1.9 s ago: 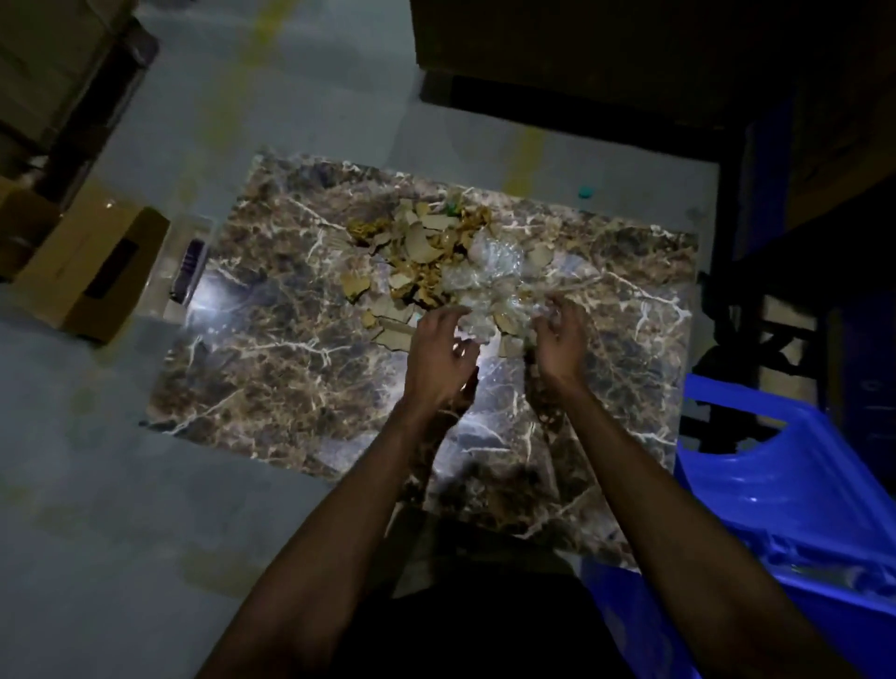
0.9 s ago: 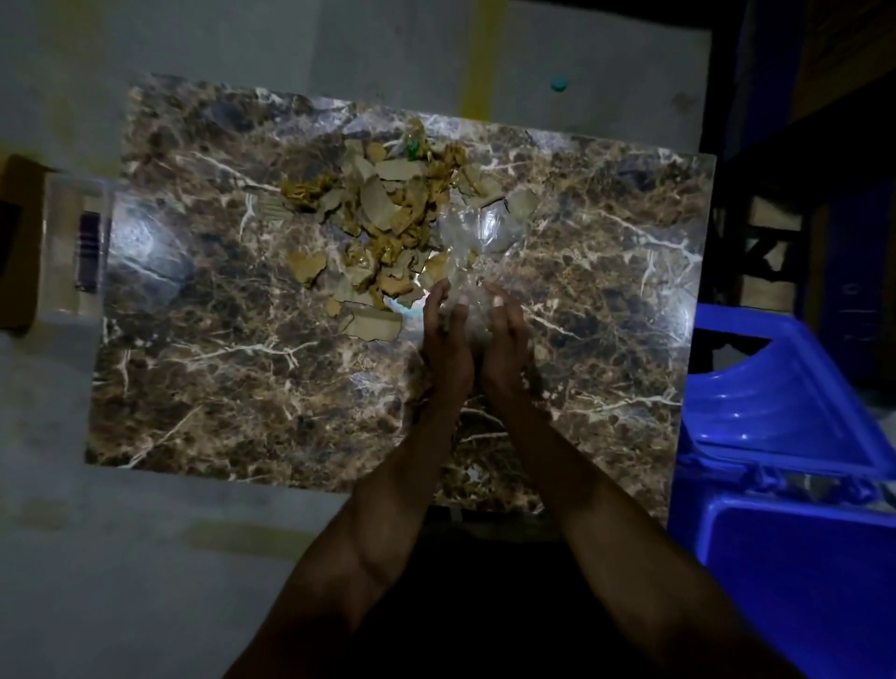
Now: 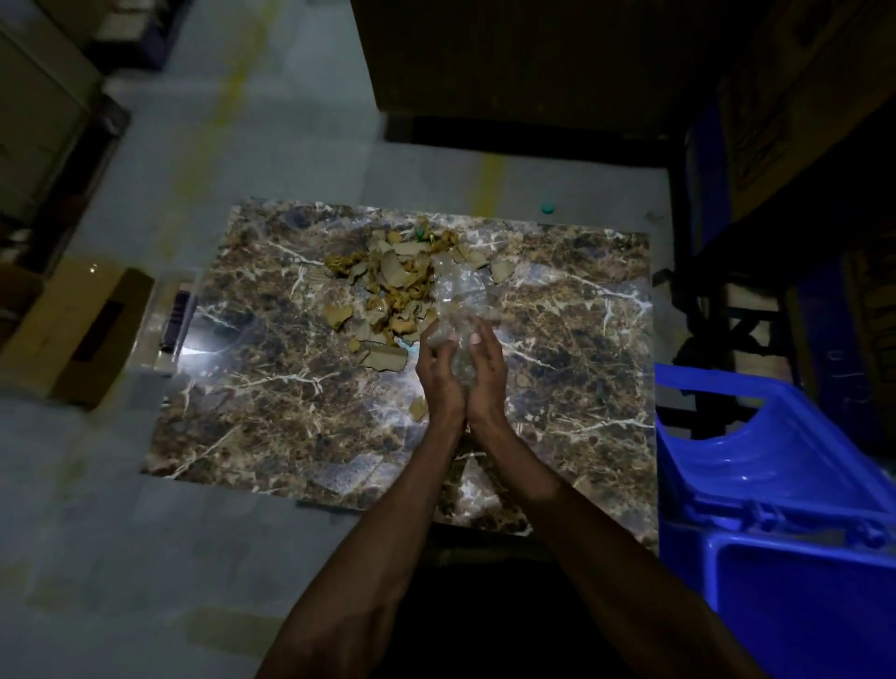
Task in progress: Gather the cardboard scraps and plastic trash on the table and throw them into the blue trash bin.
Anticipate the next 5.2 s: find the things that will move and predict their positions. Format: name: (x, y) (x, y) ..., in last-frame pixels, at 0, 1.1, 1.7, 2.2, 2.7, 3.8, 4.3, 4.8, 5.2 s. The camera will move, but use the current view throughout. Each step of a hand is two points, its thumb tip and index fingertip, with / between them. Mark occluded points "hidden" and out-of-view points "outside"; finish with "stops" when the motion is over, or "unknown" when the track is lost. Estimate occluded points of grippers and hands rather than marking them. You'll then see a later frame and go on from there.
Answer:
crumpled clear plastic wrap: (461, 346) (535, 395) (804, 614) outside outside outside outside hidden hidden
left hand: (450, 346)/(452, 332) (526, 390)/(527, 370) (782, 616)/(802, 629) outside outside outside outside outside (391, 663)/(398, 643)
right hand: (468, 337)/(466, 316) (554, 397)/(565, 373) (807, 615)/(825, 585) outside outside outside outside outside (435, 639)/(426, 631)

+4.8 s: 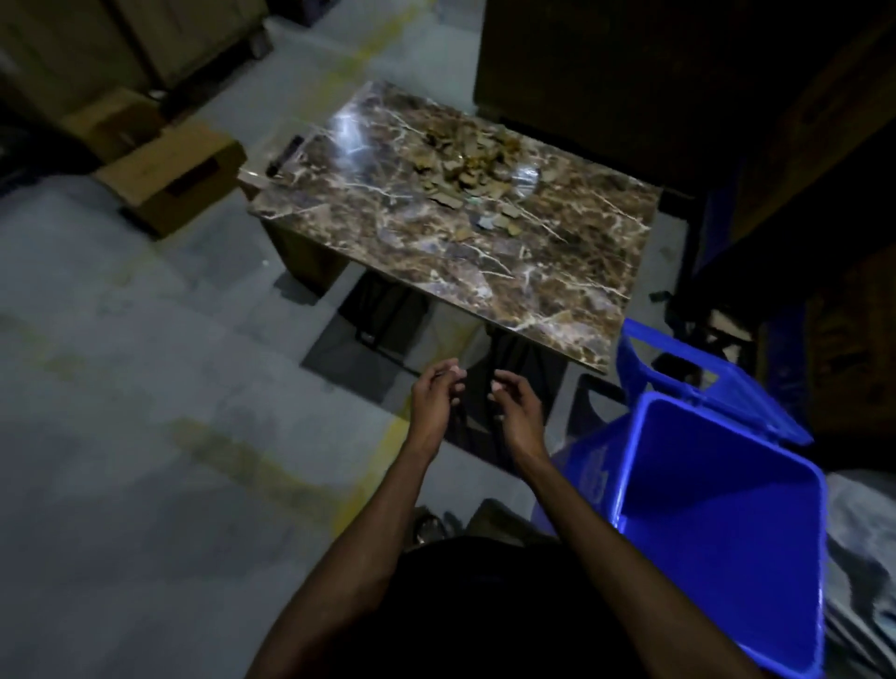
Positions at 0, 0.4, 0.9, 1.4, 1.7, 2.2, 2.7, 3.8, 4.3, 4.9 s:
handful of brown cardboard scraps: (462, 189) (462, 189) (462, 189) (462, 189) (462, 189) (469, 195) (470, 194) (481, 169) (507, 149) (604, 255)
left hand: (456, 373)/(460, 368) (413, 313)/(419, 312) (437, 228)/(437, 225) (450, 224)/(427, 192) (462, 215)/(432, 188) (469, 193)/(444, 163) (470, 166)/(468, 159) (483, 123)/(488, 122) (501, 102)/(507, 98) (602, 204)/(609, 205)
right hand: (495, 388)/(492, 378) (444, 320)/(440, 309) (462, 237)/(459, 230) (484, 229)/(526, 246) (491, 213)/(543, 228) (481, 182)/(498, 191) (482, 169)/(490, 168) (493, 122)/(493, 120) (511, 96)/(513, 96) (614, 211)/(620, 206)

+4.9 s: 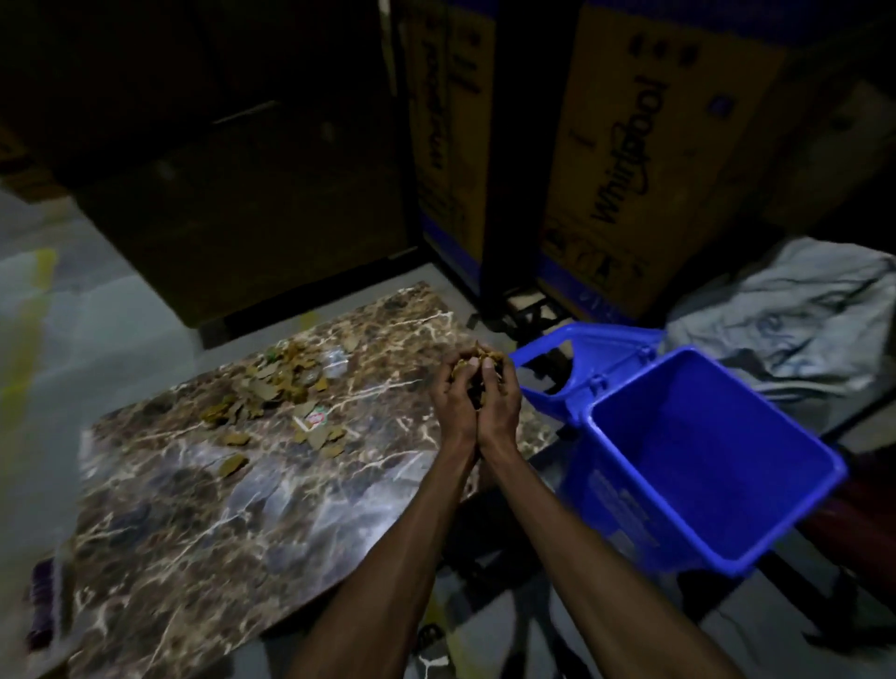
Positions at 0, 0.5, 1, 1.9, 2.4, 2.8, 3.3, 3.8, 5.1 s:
handful of brown cardboard scraps: (476, 372) (664, 416) (738, 438) (673, 506) (673, 506) (673, 506) (673, 506) hidden hidden
left hand: (472, 367)/(475, 361) (721, 423)/(726, 412) (822, 423)/(823, 414) (723, 424)/(717, 419) (744, 458)/(736, 452) (763, 547)/(746, 534) (702, 663)/(685, 647) (497, 661)/(481, 654) (280, 481)/(269, 474)
right hand: (485, 364)/(481, 354) (733, 419)/(731, 408) (831, 423)/(821, 414) (756, 423)/(746, 415) (764, 450)/(754, 446) (769, 526)/(760, 523) (712, 632)/(693, 627) (507, 614)/(493, 610) (344, 467)/(357, 447)

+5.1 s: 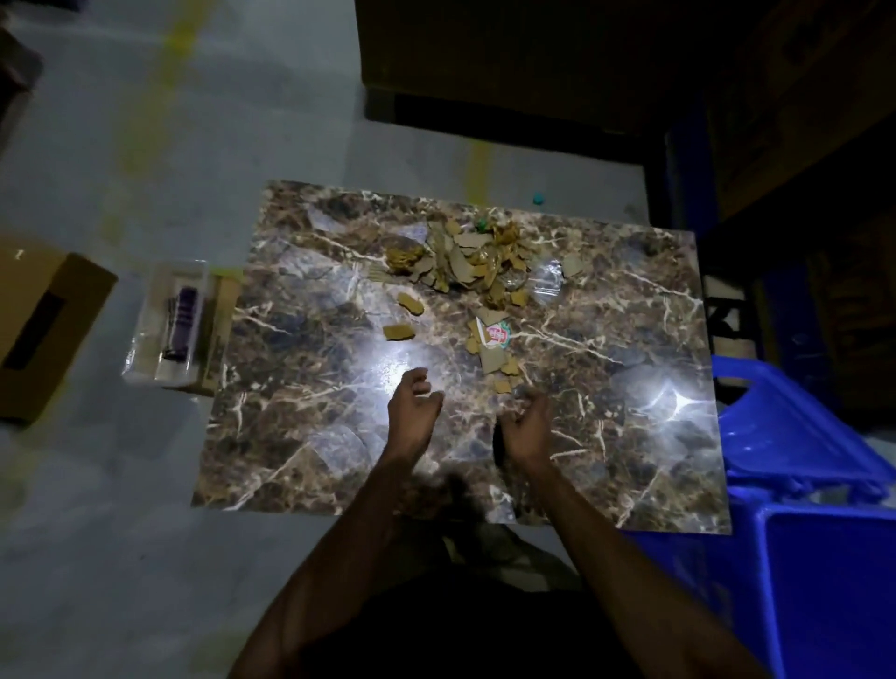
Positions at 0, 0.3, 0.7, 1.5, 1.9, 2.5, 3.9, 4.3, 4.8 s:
handful of cardboard scraps with a blue bit: (462, 263) (462, 263) (460, 269) (467, 275) (461, 304) (459, 339) (468, 374) (467, 354) (489, 323)
handful of cardboard scraps and clear plastic: (521, 266) (521, 266) (521, 266) (494, 244) (508, 278) (512, 301) stops
left hand: (443, 395)/(431, 375) (420, 353)/(408, 329) (418, 289)/(395, 271) (448, 218)/(441, 209) (469, 252)/(472, 237) (450, 267)/(452, 255) (459, 363)/(459, 350) (452, 338)/(455, 323) (475, 318)/(476, 304)
right hand: (504, 416)/(523, 400) (488, 370)/(498, 354) (500, 310)/(513, 280) (510, 210)/(512, 205) (475, 257)/(471, 249) (572, 252)/(579, 250) (482, 354)/(471, 361) (492, 345)/(477, 337) (507, 320)/(493, 314)

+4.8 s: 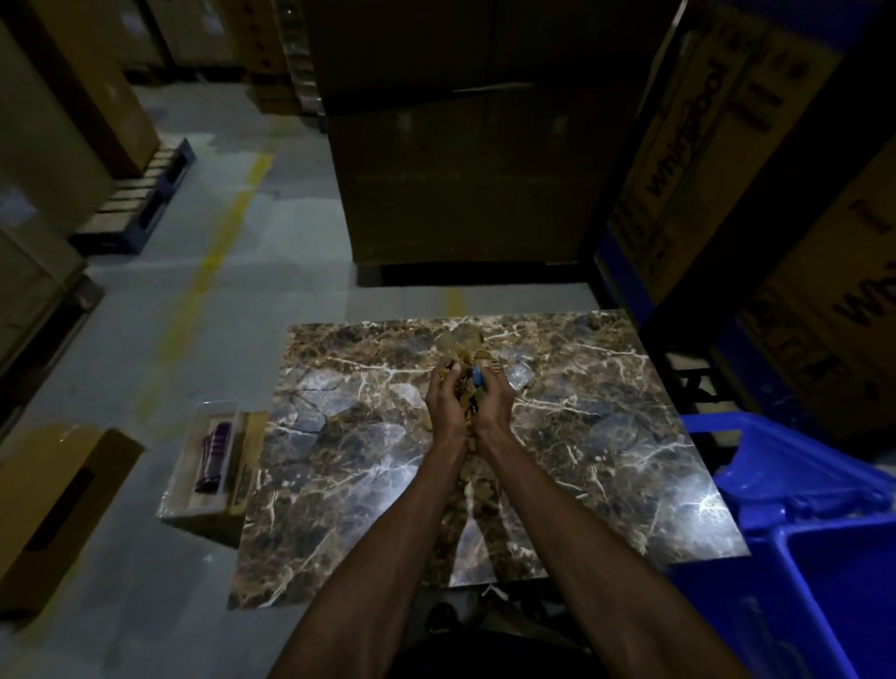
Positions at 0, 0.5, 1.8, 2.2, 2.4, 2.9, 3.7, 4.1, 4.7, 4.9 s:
handful of cardboard scraps with a blue bit: (469, 375) (490, 380) hidden hidden outside outside outside outside hidden hidden
left hand: (457, 372)/(458, 365) (478, 372)/(481, 368) unknown
right hand: (481, 369)/(470, 368) (504, 373)/(493, 376) unknown

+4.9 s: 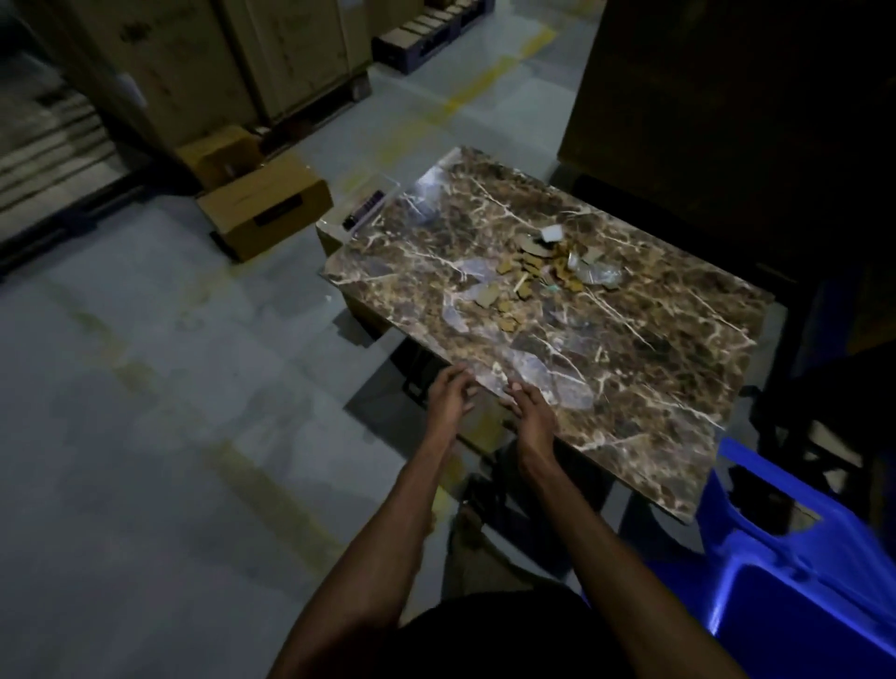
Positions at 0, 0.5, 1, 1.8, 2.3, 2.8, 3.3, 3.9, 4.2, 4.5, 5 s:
handful of cardboard scraps and clear plastic: (550, 266) (550, 266) (550, 266) (551, 251) (558, 257) (559, 255) (577, 220) (632, 262) (709, 338) (825, 528) outside
left hand: (468, 374)/(471, 369) (488, 319)/(489, 321) (511, 270)/(512, 265) (528, 237)/(522, 228) (557, 240)/(551, 239) (568, 233)/(566, 237) (578, 205)/(581, 202) (629, 242)/(638, 247) (711, 318)/(729, 317) (831, 522)/(847, 522) outside
right hand: (512, 386)/(506, 384) (511, 329)/(505, 334) (516, 275)/(519, 277) (584, 247)/(592, 251) (569, 245)/(575, 249) (559, 241)/(571, 240) (581, 202)/(594, 203) (627, 242)/(641, 251) (707, 323)/(723, 331) (845, 529)/(867, 532) outside

